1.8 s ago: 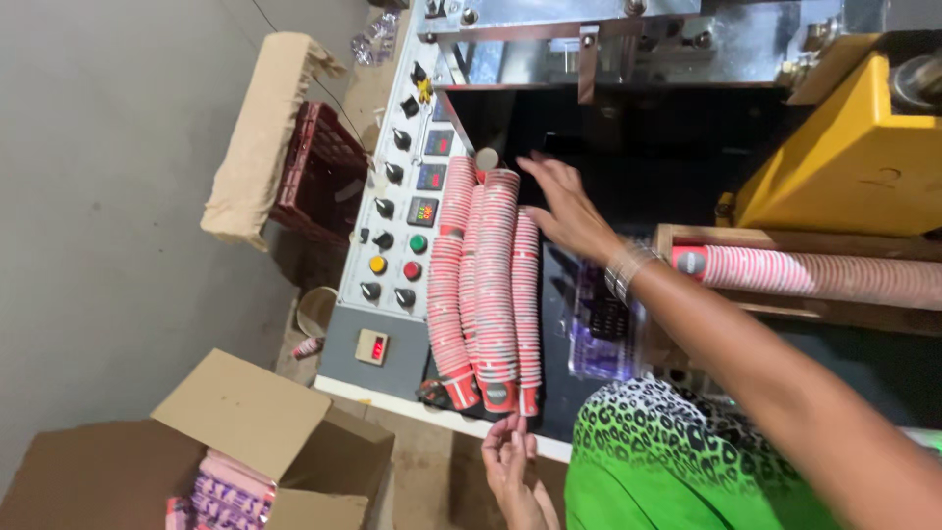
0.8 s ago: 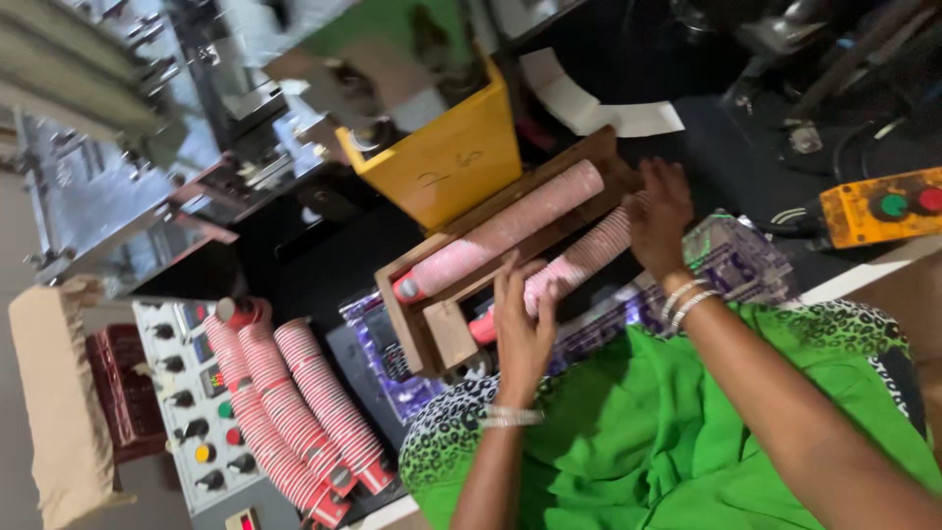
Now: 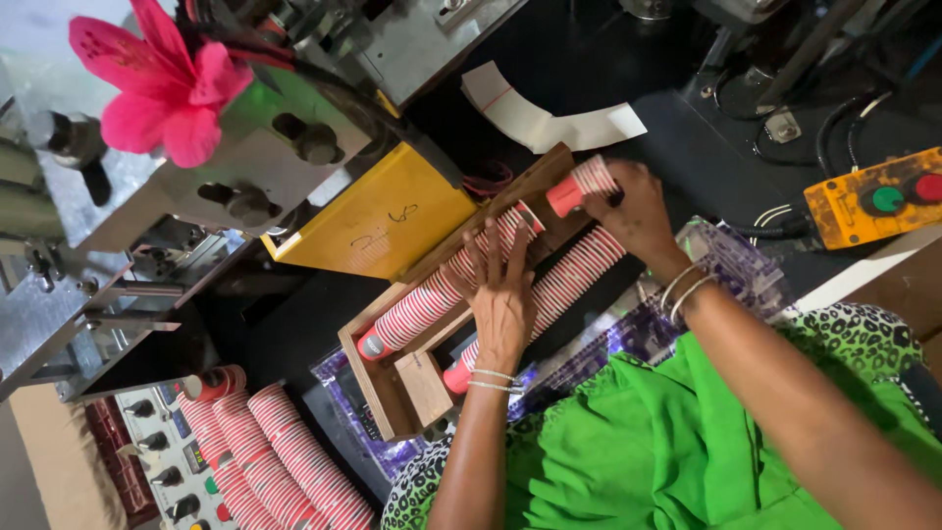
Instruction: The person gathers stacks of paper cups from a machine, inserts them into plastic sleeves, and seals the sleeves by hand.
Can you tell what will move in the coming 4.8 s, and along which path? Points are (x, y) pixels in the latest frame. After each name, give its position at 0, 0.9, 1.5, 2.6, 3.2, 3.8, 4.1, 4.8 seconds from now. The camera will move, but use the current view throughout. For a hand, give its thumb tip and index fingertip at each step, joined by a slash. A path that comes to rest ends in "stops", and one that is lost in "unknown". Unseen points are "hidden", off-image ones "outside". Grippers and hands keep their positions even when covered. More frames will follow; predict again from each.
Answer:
long stack of red paper cups: (556, 291) (556, 291) (562, 269) (541, 298) stops
clear purple-printed plastic sleeve: hidden hidden hidden (651, 342) (641, 376) (618, 382) (624, 381) (623, 389)
left hand: (527, 271)/(525, 225) (512, 289)/(531, 242) (472, 333)/(462, 313) (631, 379)/(639, 335) (640, 363)/(635, 353) (627, 365)/(620, 354) (631, 364)/(621, 354) (613, 371)/(607, 360)
right hand: (590, 196)/(592, 183) (545, 235)/(574, 228) (635, 219)/(650, 198) (698, 329)/(702, 325) (664, 387)/(681, 320) (636, 362)/(661, 370) (636, 362)/(664, 371) (638, 379)/(644, 369)

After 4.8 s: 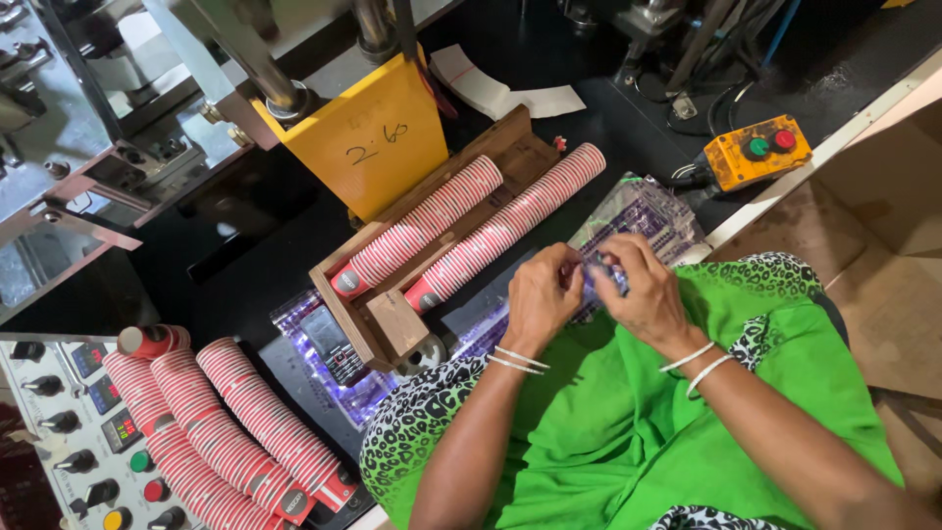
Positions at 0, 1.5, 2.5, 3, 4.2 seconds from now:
stack of red paper cups: (418, 227) (418, 227) (437, 230) (661, 380) (632, 375)
clear purple-printed plastic sleeve: (589, 283) (551, 284) (452, 306) (620, 309) (621, 309)
left hand: (579, 270)/(573, 262) (536, 250)/(531, 248) (390, 259)/(372, 268) (625, 297)/(622, 292) (653, 376)/(677, 369)
right hand: (602, 269)/(607, 258) (556, 247)/(553, 237) (513, 209)/(504, 171) (655, 320)/(628, 288) (653, 367)/(646, 361)

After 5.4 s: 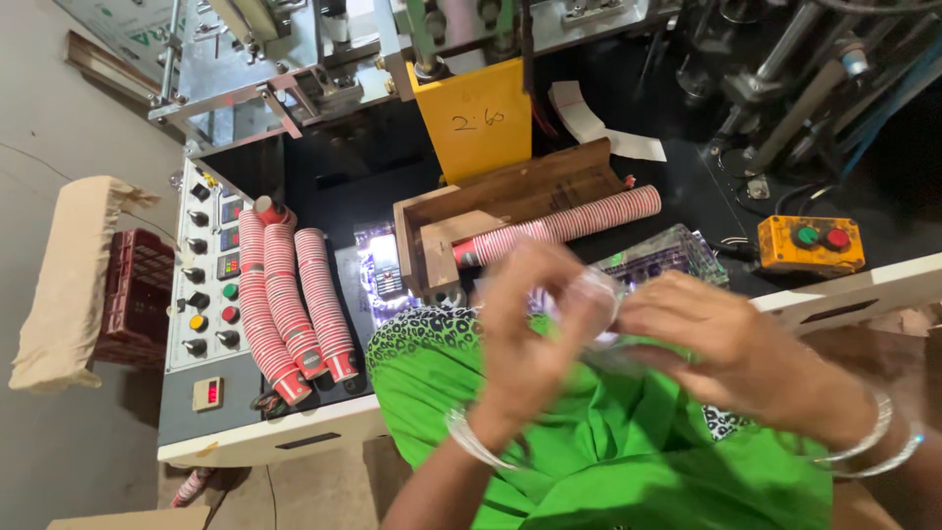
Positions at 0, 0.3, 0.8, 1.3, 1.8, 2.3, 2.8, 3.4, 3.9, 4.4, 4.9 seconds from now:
stack of red paper cups: (596, 317) (673, 442) (689, 374) (651, 54) (640, 315) (636, 321) (635, 320) (570, 360) (421, 439) outside hidden
clear purple-printed plastic sleeve: (596, 312) (663, 411) (680, 354) (657, 85) (640, 307) (635, 314) (632, 316) (569, 355) (420, 439) outside hidden
left hand: (604, 297)/(590, 279) (575, 280)/(579, 275) (611, 353)/(609, 346) (642, 288)/(637, 323) (640, 305)/(652, 274) (624, 319)/(623, 304) (602, 299)/(601, 284) (522, 340)/(509, 326) (452, 459)/(455, 416) (318, 510)/(276, 515) (453, 296)/(421, 268)
right hand: (654, 367)/(630, 324) (704, 290)/(685, 299) (726, 323)/(714, 308) (769, 245)/(769, 242) (711, 296)/(693, 275) (661, 304)/(662, 290) (591, 355)/(609, 275) (622, 333)/(624, 341) (435, 320)/(424, 305) (587, 321)/(583, 312) (614, 147)/(616, 131)

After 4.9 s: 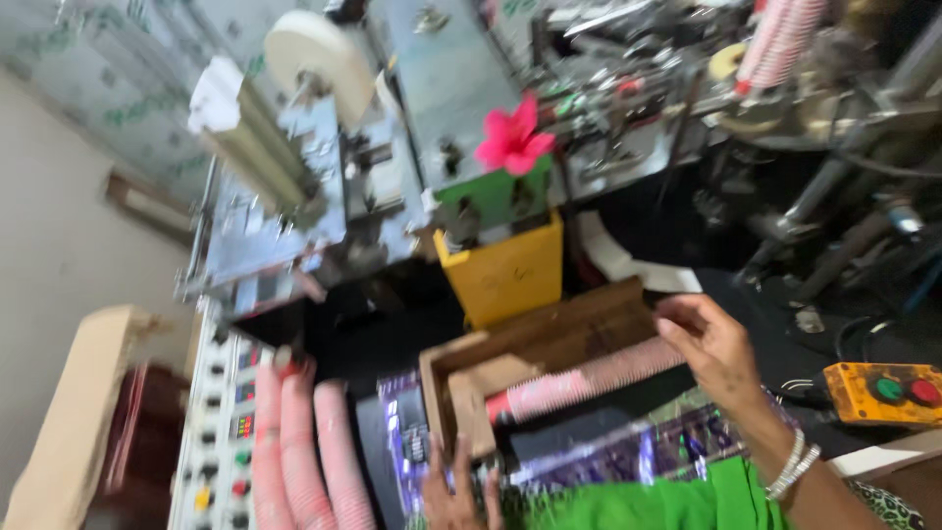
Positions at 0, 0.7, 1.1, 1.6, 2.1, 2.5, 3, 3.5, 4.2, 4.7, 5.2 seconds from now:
long stack of red paper cups: (586, 383) (586, 383) (586, 383) (586, 383) (607, 363) (612, 378) stops
stack of red paper cups: (783, 38) (757, 35) (719, 148) (673, 286) (540, 332) (533, 344) (519, 359) stops
clear purple-printed plastic sleeve: hidden hidden hidden hidden hidden hidden hidden (698, 438) (688, 447) (664, 458) (654, 462)
left hand: (492, 471)/(457, 438) (612, 429)/(613, 424) (614, 404)/(618, 396) (648, 419)/(648, 409) (609, 395)/(615, 369) (585, 345)/(592, 309) (597, 361)/(600, 320) (661, 479)/(681, 446) (671, 443)/(666, 433) (664, 429)/(662, 423) (649, 429)/(649, 422)
right hand: (659, 321)/(658, 303) outside (757, 103)/(819, 60) (561, 358)/(571, 327) (680, 322)/(686, 295) (642, 323)/(640, 303) (708, 321)/(718, 312) (735, 379)/(768, 352) (695, 463)/(722, 432) (681, 455)/(694, 473) (663, 450)/(668, 450)

